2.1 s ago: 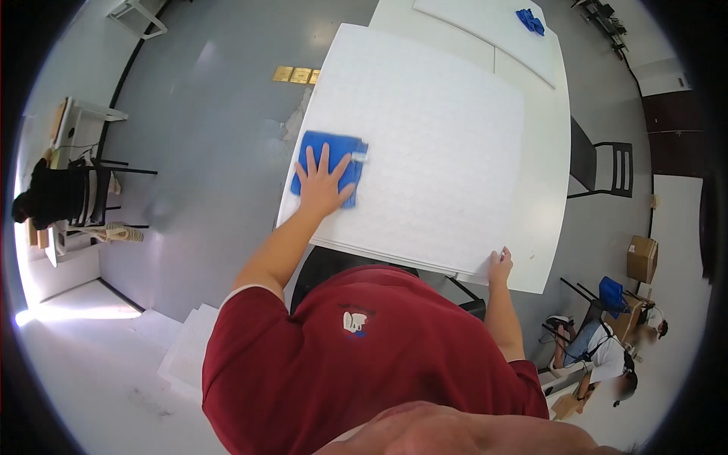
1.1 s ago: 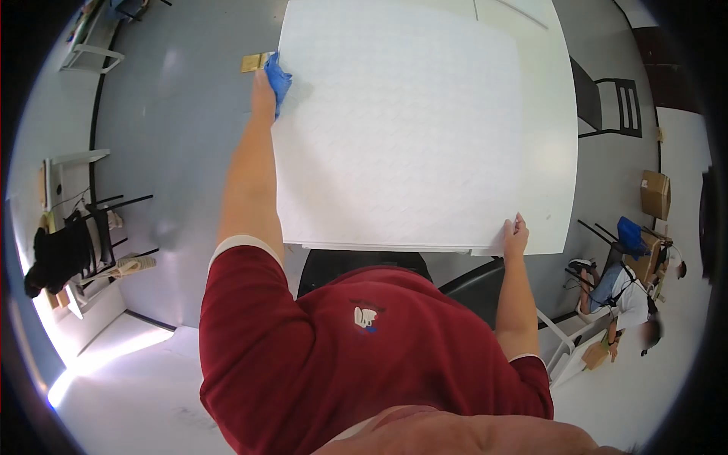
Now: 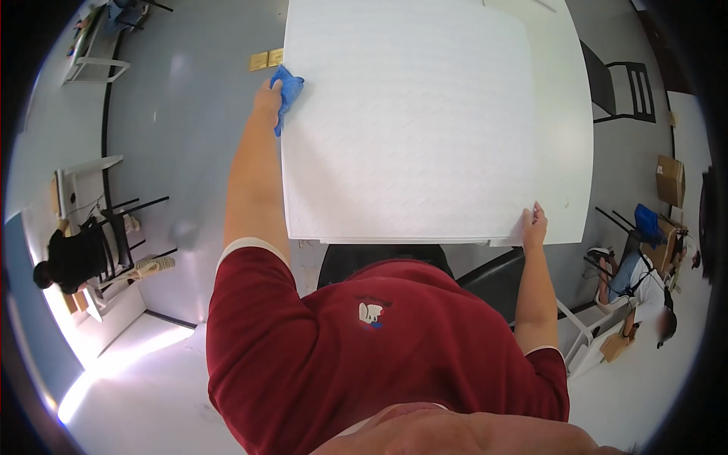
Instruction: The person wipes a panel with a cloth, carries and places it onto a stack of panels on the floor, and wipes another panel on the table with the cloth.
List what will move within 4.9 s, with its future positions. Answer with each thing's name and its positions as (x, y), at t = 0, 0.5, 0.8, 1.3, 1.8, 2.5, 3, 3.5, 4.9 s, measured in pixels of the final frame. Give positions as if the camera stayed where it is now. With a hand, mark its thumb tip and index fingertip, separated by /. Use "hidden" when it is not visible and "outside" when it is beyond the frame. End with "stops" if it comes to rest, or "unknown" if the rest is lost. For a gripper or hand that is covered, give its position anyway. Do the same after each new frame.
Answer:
blue cloth: (288, 92) (289, 152) (295, 196) (293, 207) (359, 182) (395, 180) (507, 189) (358, 190) (536, 196)
left hand: (279, 80)/(276, 81) (279, 141)/(276, 138) (284, 191)/(277, 184) (289, 210)/(279, 202) (382, 189)/(374, 162) (296, 205)/(294, 208) (295, 204)/(293, 202) (293, 203)/(294, 203) (431, 216)/(436, 168)
right hand: (526, 210)/(537, 202) (525, 208)/(535, 201) (525, 206)/(536, 198) (526, 204)/(538, 196) (522, 189)/(539, 179) (375, 207)/(369, 183) (484, 187)/(493, 170) (341, 221)/(337, 192) (517, 209)/(535, 194)

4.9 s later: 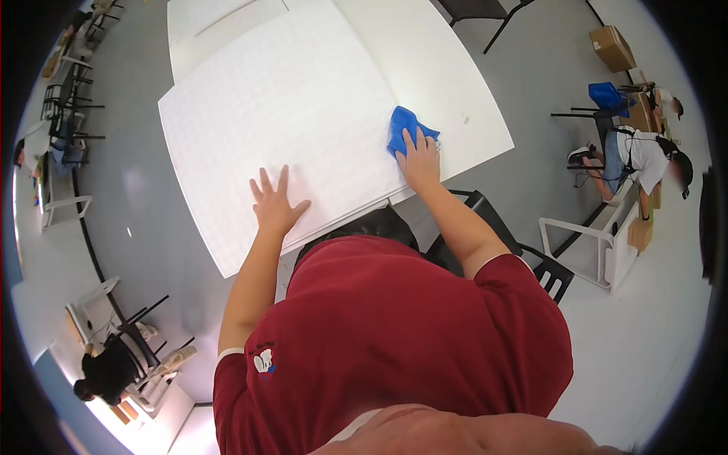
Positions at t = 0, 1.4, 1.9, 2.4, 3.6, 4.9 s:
blue cloth: (409, 131) (348, 45) (322, 16) (299, 16) (239, 79) (338, 100)
right hand: (398, 155)/(406, 130) (336, 58)/(339, 38) (306, 26)/(312, 9) (285, 25)/(286, 10) (232, 97)/(219, 87) (331, 117)/(326, 96)

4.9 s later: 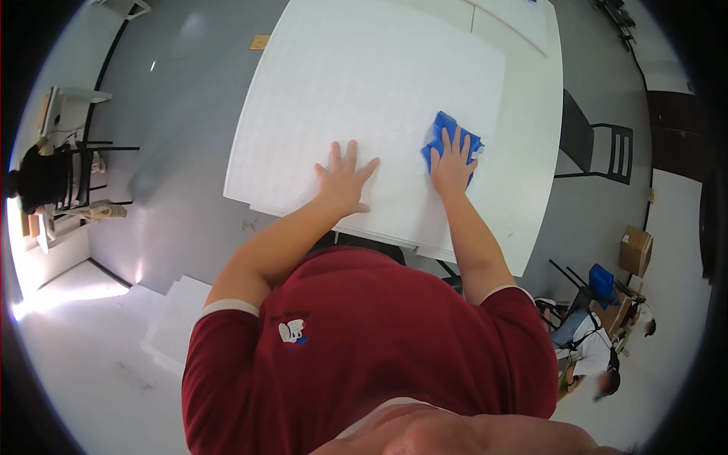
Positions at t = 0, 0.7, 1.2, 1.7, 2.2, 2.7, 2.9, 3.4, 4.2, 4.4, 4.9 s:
blue cloth: (452, 144) (409, 128) (361, 104) (299, 81) (272, 74) (260, 151) (294, 172) (389, 188) (451, 207) (466, 202) (477, 160)
left hand: (364, 209)/(376, 160) (226, 181)/(229, 181) (231, 185)/(233, 183) (231, 185)/(231, 185) (231, 184)/(232, 183) (233, 184)/(235, 183) (229, 183)/(231, 182) (225, 183)/(227, 181) stops
right hand: (434, 150)/(446, 132) (391, 120)/(410, 109) (338, 104)/(357, 86) (281, 93)/(288, 72) (257, 84)/(257, 67) (246, 172)/(241, 149) (274, 194)/(272, 167) (364, 198)/(380, 176) (433, 204)/(455, 191) (445, 199)/(468, 187) (459, 152)/(479, 139)

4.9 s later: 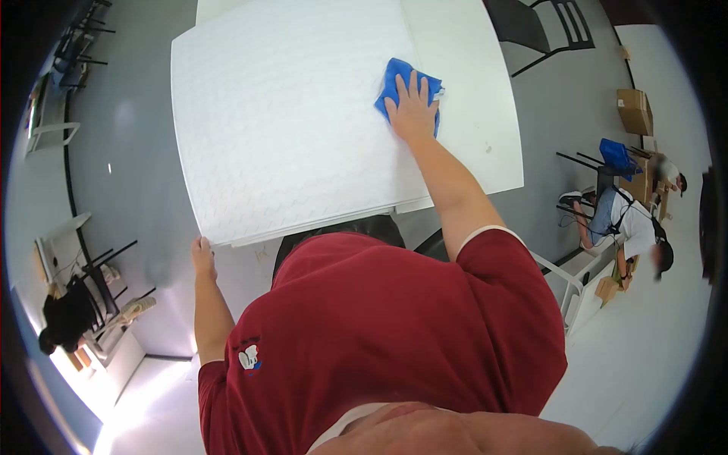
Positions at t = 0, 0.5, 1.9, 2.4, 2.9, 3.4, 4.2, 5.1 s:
blue cloth: (409, 96) (383, 94) (277, 161) (235, 204) (293, 183) (310, 174) (396, 146) (379, 90)
left hand: (203, 237)/(204, 235) (206, 237)/(208, 234) (209, 236)/(210, 233) (211, 235)/(212, 230) (223, 230)/(202, 211) (342, 196)/(328, 156) (419, 169)/(424, 142) (401, 100)/(396, 75)
right hand: (387, 98)/(400, 75) (366, 105)/(371, 81) (272, 176)/(261, 155) (234, 231)/(217, 214) (290, 196)/(291, 169) (444, 179)/(445, 173) (455, 165)/(460, 151) (454, 167)/(459, 151)

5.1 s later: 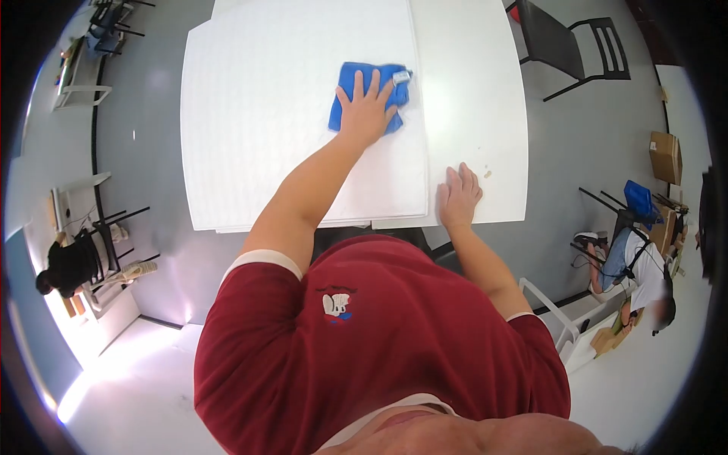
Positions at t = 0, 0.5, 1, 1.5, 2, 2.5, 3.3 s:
blue cloth: (370, 97) (378, 61) (329, 59) (264, 85) (220, 121) (202, 148) (211, 201)
left hand: (393, 109)/(390, 81) (404, 68)/(400, 43) (351, 67)/(348, 47) (285, 88)/(274, 68) (234, 122)/(225, 106) (214, 153)/(207, 135) (224, 213)/(214, 191)
right hand: (443, 186)/(451, 170) (444, 187)/(451, 170) (444, 187)/(450, 169) (444, 186)/(450, 168) (443, 184)/(450, 168) (411, 187)/(436, 171) (405, 192)/(432, 182)

